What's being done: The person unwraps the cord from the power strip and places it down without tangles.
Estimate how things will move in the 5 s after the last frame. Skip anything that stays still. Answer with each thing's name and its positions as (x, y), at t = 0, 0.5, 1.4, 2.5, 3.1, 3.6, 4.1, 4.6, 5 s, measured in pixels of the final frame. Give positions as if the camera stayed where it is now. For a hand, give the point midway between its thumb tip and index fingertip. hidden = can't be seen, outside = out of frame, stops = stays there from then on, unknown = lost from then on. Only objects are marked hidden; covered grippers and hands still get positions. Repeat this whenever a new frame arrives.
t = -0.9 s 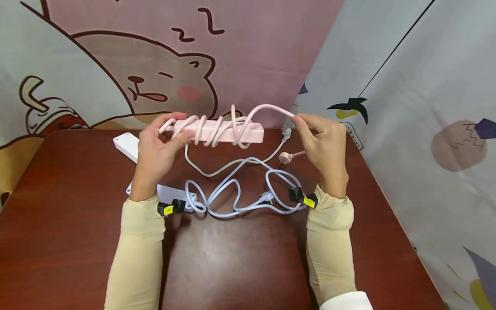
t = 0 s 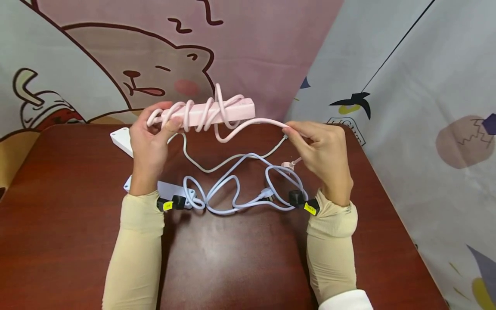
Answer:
pink power strip with cord: (208, 114) (207, 113) (220, 140) (209, 127) (197, 111) (186, 100) (197, 108) (202, 117) (198, 116)
left hand: (181, 110) (178, 109) (193, 125) (186, 119) (173, 110) (160, 105) (168, 108) (176, 113) (173, 112)
right hand: (291, 127) (293, 126) (317, 110) (338, 105) (331, 115) (319, 129) (326, 116) (354, 104) (372, 101)

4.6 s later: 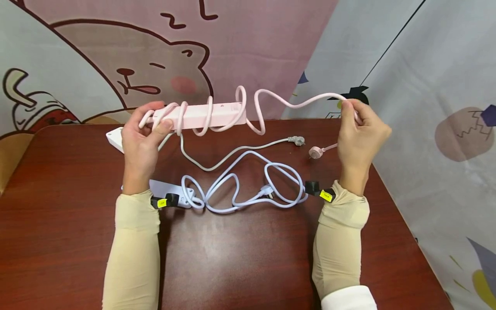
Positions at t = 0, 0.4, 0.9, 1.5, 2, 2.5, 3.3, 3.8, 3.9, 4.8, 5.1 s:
pink power strip with cord: (198, 115) (194, 114) (176, 99) (178, 97) (185, 102) (191, 107) (194, 114) (203, 122) (204, 122) (187, 106) (185, 104)
left hand: (171, 111) (169, 110) (147, 104) (147, 103) (155, 105) (162, 107) (164, 110) (176, 114) (177, 115) (160, 106) (157, 105)
right hand: (352, 99) (370, 96) (355, 104) (322, 128) (307, 158) (287, 133) (259, 130) (273, 121) (275, 119) (272, 139) (270, 140)

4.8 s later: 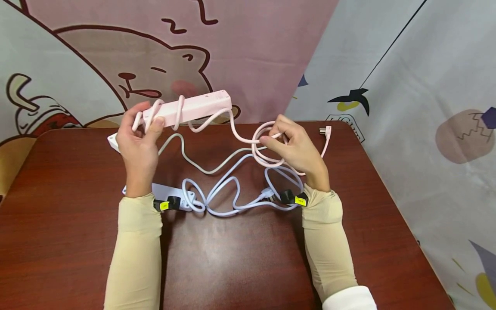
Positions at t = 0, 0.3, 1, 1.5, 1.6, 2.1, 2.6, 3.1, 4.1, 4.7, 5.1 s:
pink power strip with cord: (188, 109) (186, 107) (196, 115) (206, 127) (207, 127) (203, 127) (192, 113) (190, 111) (209, 134) (201, 126) (197, 114)
left hand: (161, 110) (158, 109) (166, 112) (179, 119) (179, 119) (179, 119) (166, 113) (161, 111) (182, 122) (180, 123) (176, 122)
right hand: (273, 142) (270, 143) (273, 134) (285, 125) (287, 123) (295, 123) (295, 137) (286, 141) (307, 121) (318, 118) (317, 126)

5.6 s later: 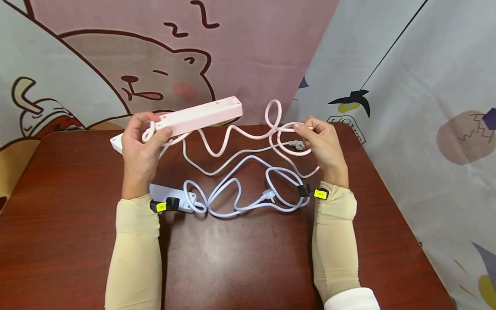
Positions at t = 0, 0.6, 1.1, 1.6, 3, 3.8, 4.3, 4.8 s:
pink power strip with cord: (198, 117) (211, 143) (216, 156) (214, 152) (198, 140) (181, 131) (179, 132) hidden
left hand: (169, 124) (181, 133) (192, 143) (194, 147) (185, 133) (171, 134) (168, 138) unknown
right hand: (307, 132) (315, 122) (338, 113) (339, 112) (364, 111) (310, 153) (278, 181) unknown

